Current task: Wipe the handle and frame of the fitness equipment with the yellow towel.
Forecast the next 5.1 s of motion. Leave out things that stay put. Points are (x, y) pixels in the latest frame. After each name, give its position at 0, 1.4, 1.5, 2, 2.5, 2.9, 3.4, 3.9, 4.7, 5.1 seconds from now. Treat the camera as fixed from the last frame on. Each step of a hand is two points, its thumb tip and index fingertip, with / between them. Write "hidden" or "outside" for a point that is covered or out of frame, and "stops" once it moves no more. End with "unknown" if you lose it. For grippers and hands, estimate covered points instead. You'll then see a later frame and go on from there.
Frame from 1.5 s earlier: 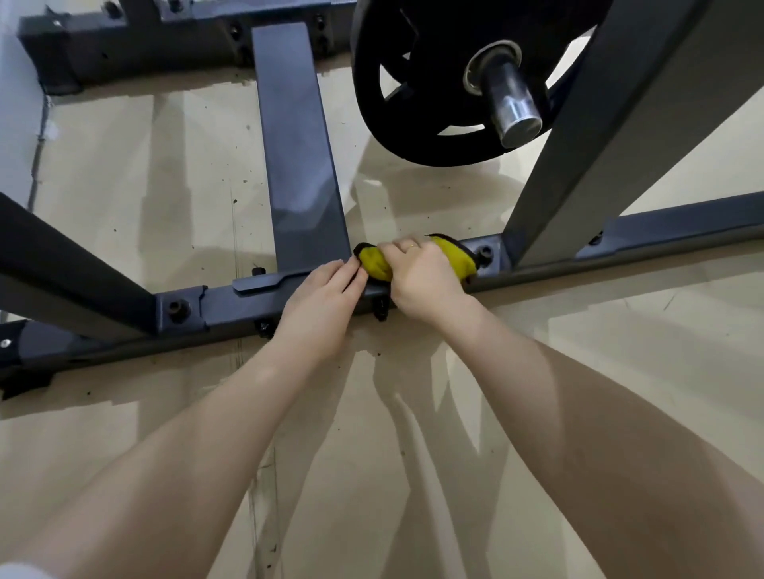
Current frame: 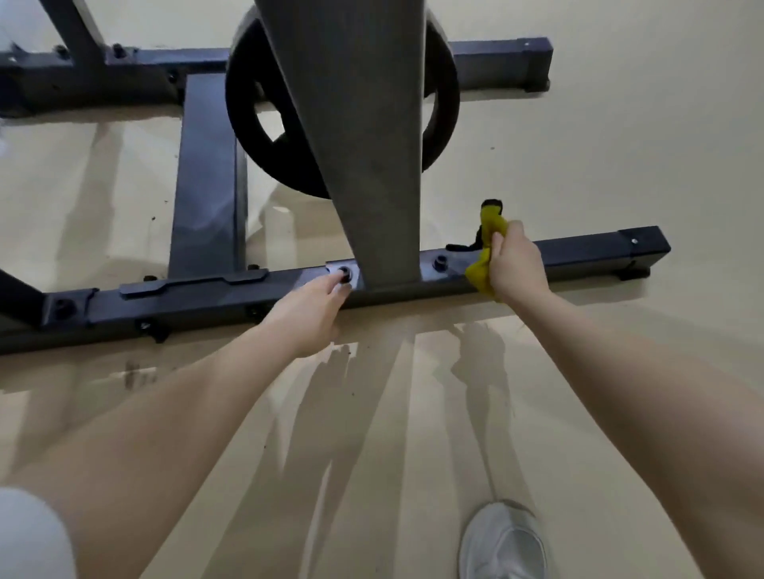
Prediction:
yellow and gray towel: (488, 248) (510, 256) (473, 263) (463, 253) (450, 246) (457, 249) (478, 248) (502, 258) (520, 255) (617, 243)
left hand: (332, 311)/(349, 272) (410, 285)/(409, 271) (411, 282)/(409, 268) (437, 310)/(417, 266) (461, 289)/(437, 245) (456, 297)/(437, 249) (459, 300)/(434, 249) (469, 295)/(436, 250) (490, 289)/(473, 246) (513, 283)/(496, 235)
right hand: (503, 228)/(505, 237) (497, 283)/(495, 230) (467, 288)/(460, 237) (437, 256)/(431, 238) (427, 248)/(413, 253) (440, 256)/(425, 252) (457, 248)/(441, 251) (505, 287)/(479, 274) (504, 279)/(494, 254) (591, 244)/(594, 235)

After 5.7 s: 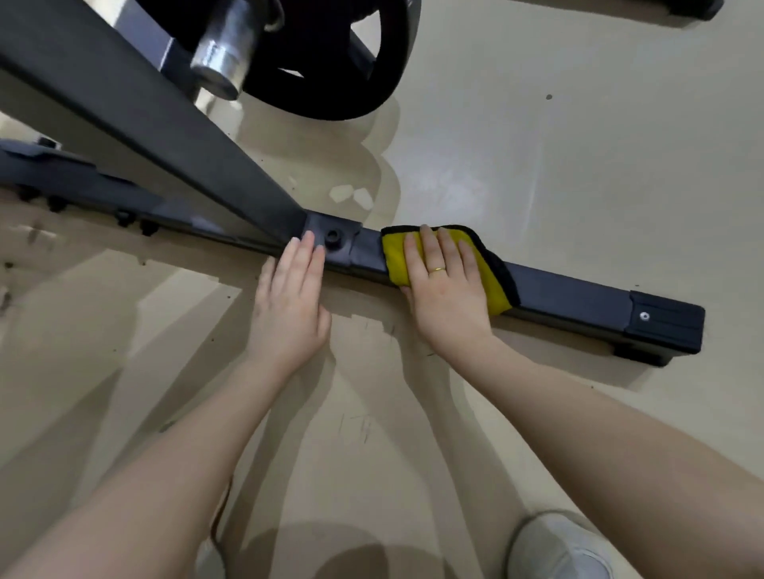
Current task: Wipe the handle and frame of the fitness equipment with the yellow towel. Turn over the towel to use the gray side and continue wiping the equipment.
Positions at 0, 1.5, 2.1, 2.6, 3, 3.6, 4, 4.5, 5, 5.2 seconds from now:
yellow and gray towel: (449, 265) (545, 282) (412, 252) (553, 286) (430, 258) (330, 231) (376, 263) (487, 150) outside outside
left hand: (313, 308)/(314, 248) (367, 337)/(379, 263) (336, 312)/(351, 262) (362, 281)/(367, 233) (318, 291)/(329, 226) (258, 340)/(261, 269) (286, 280)/(319, 220) (487, 159)/(475, 76) outside outside
right hand: (407, 284)/(420, 249) (497, 323)/(519, 262) (370, 285)/(373, 220) (501, 302)/(526, 276) (413, 295)/(400, 246) (334, 264)/(323, 244) (411, 296)/(386, 275) (509, 137)/(470, 103) outside outside

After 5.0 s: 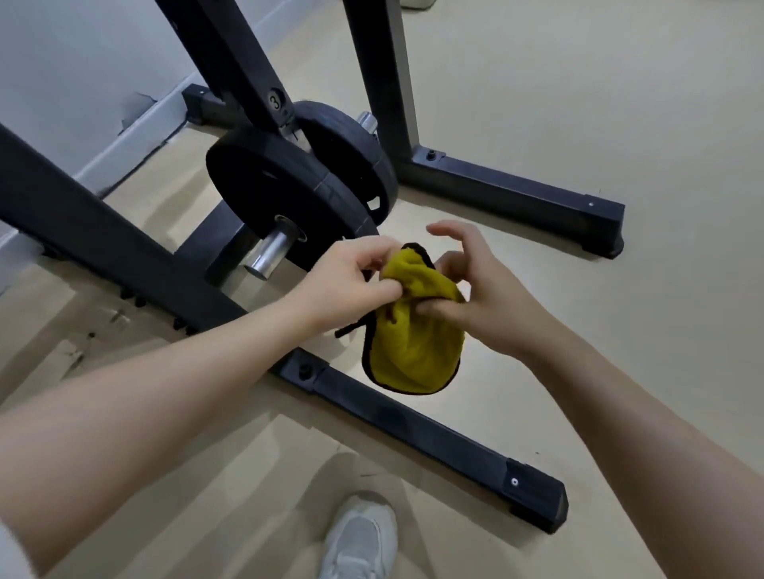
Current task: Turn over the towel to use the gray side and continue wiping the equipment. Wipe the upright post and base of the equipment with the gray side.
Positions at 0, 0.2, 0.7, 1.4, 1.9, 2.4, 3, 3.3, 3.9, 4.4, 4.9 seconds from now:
yellow and gray towel: (412, 322) (388, 208) (334, 63) outside outside outside outside hidden outside outside outside
left hand: (405, 287)/(405, 283) (396, 175)/(382, 168) (284, 4)/(281, 12) outside outside outside outside unknown
right hand: (408, 304)/(413, 245) (389, 198)/(395, 194) (322, 25)/(328, 24) outside outside outside unknown

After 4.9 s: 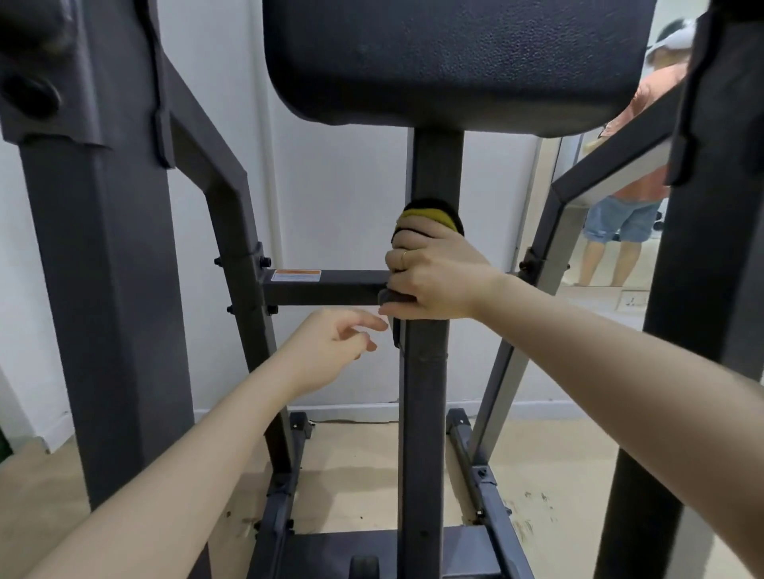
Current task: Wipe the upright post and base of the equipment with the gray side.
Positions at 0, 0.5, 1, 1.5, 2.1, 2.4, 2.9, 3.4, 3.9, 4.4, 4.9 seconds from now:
yellow and gray towel: (425, 241) (420, 273) (421, 278) (437, 253) (432, 228) (434, 210) (425, 280) (429, 313) (429, 360) (411, 375) (427, 317)
left hand: (367, 331)/(392, 326) (348, 319)/(370, 304) (368, 335)/(389, 325) (409, 299)/(415, 248) (412, 308)/(407, 249) (408, 309)/(401, 270) (364, 318)/(374, 282) (414, 363)/(406, 301) (391, 404)/(387, 341) (357, 417)/(356, 364) (378, 421)/(384, 371)
right hand: (376, 290)/(411, 278) (380, 321)/(407, 313) (380, 314)/(401, 308) (426, 266)/(436, 223) (417, 249)/(412, 216) (396, 247)/(390, 223) (383, 317)/(393, 304) (415, 330)/(430, 278) (402, 391)/(392, 359) (381, 436)/(404, 403) (407, 342)/(426, 295)

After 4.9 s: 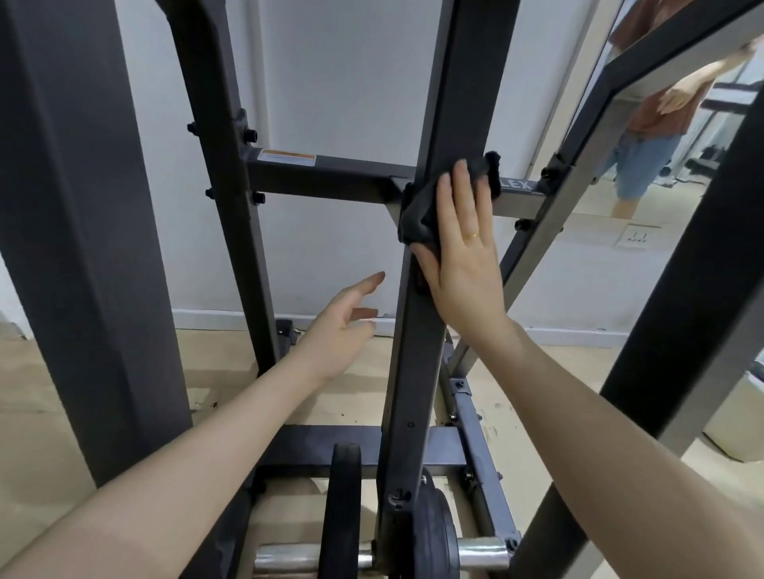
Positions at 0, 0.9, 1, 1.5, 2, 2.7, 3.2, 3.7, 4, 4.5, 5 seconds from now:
yellow and gray towel: (444, 205) (422, 361) (428, 319) (420, 259) (404, 352) (413, 393) (406, 452) (402, 460) (399, 490) (282, 545) (291, 554)
left hand: (375, 319)/(386, 267) (383, 359)/(398, 340) (369, 352)/(395, 346) (349, 331)/(386, 341) (323, 372)/(355, 383) (370, 399)/(391, 389) (366, 413)/(395, 408) (373, 417)/(393, 405) (357, 426)/(370, 419) (242, 527)/(254, 512) (218, 558)/(245, 537)
right hand: (418, 232)/(446, 178) (401, 391)/(411, 345) (405, 346)/(415, 302) (374, 294)/(389, 285) (365, 393)/(387, 392) (384, 422)/(399, 373) (399, 479)/(382, 446) (412, 500)/(374, 479) (395, 533)/(370, 505) (279, 553)/(280, 534) outside/(286, 556)

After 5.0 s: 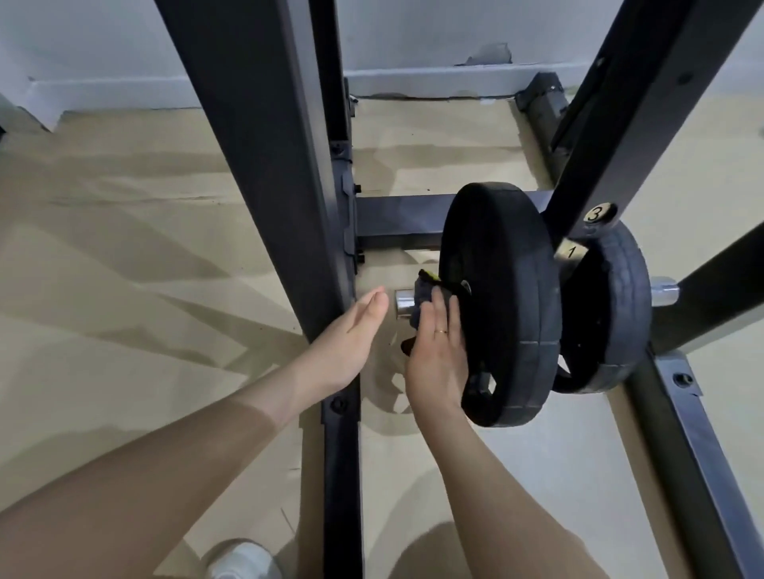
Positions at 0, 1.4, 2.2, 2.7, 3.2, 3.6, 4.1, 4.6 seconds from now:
yellow and gray towel: (430, 298) (521, 360) (504, 282) (509, 279) (506, 271) (510, 276) (659, 286) (629, 312)
large black weight plate: (499, 302) (475, 306) (467, 306) (466, 309) (463, 308) (458, 311) (446, 304) (446, 304)
left hand: (384, 284)/(387, 279) (504, 373)/(476, 306) (484, 342)/(485, 235) (485, 348)/(493, 236) (476, 342)/(490, 233) (483, 345)/(492, 227) (635, 339)/(600, 269) (635, 360)/(611, 280)
right hand: (428, 337)/(424, 300) (489, 306)/(486, 267) (466, 325)/(474, 280) (491, 306)/(479, 268) (469, 302)/(465, 274) (477, 299)/(472, 265) (678, 272)/(678, 249) (635, 282)/(618, 295)

